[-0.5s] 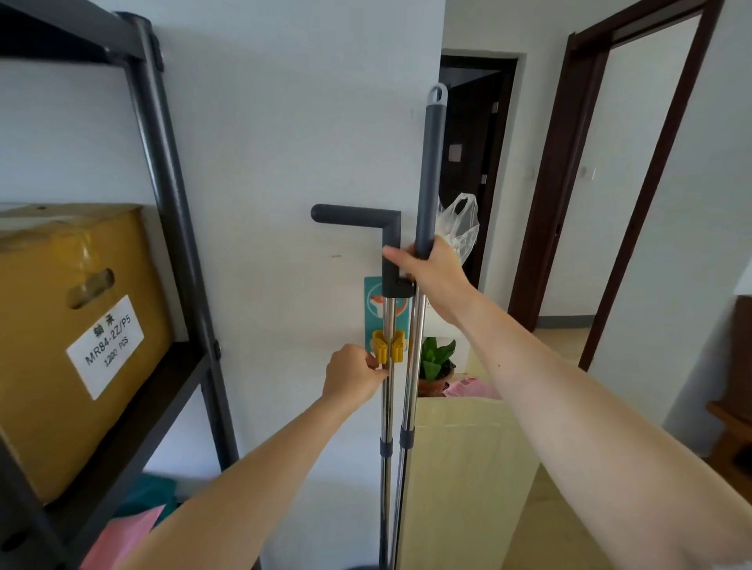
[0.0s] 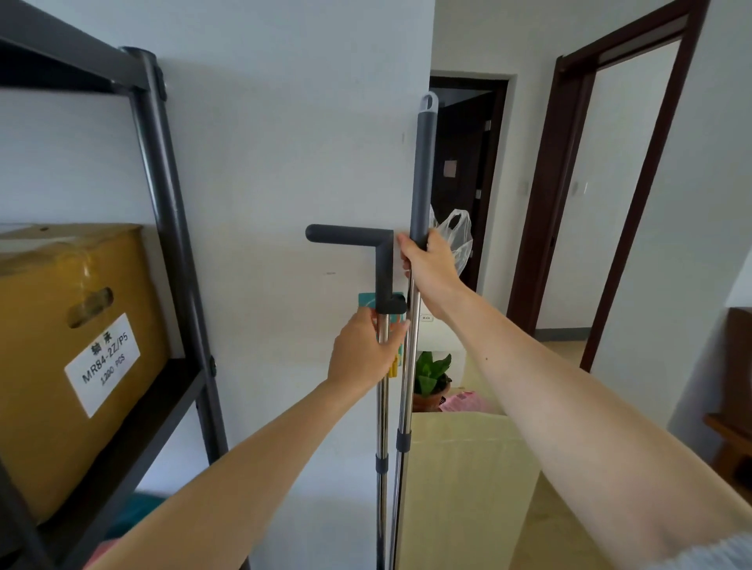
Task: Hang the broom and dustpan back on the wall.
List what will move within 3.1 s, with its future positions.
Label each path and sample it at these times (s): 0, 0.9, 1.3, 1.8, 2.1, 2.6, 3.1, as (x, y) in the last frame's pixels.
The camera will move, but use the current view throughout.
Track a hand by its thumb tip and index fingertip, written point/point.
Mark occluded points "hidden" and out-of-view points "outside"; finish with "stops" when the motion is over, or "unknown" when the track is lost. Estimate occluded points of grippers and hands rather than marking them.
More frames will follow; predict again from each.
left hand: (406, 316)/(384, 316) (431, 320)/(384, 316) (435, 325)/(381, 313) (433, 321)/(386, 305) (428, 327)/(380, 308) (415, 313)/(383, 311) (415, 314)/(382, 309)
right hand: (400, 235)/(401, 236) (405, 232)/(408, 231) (395, 230)/(402, 226) (405, 229)/(413, 225) (396, 227)/(399, 225) stops

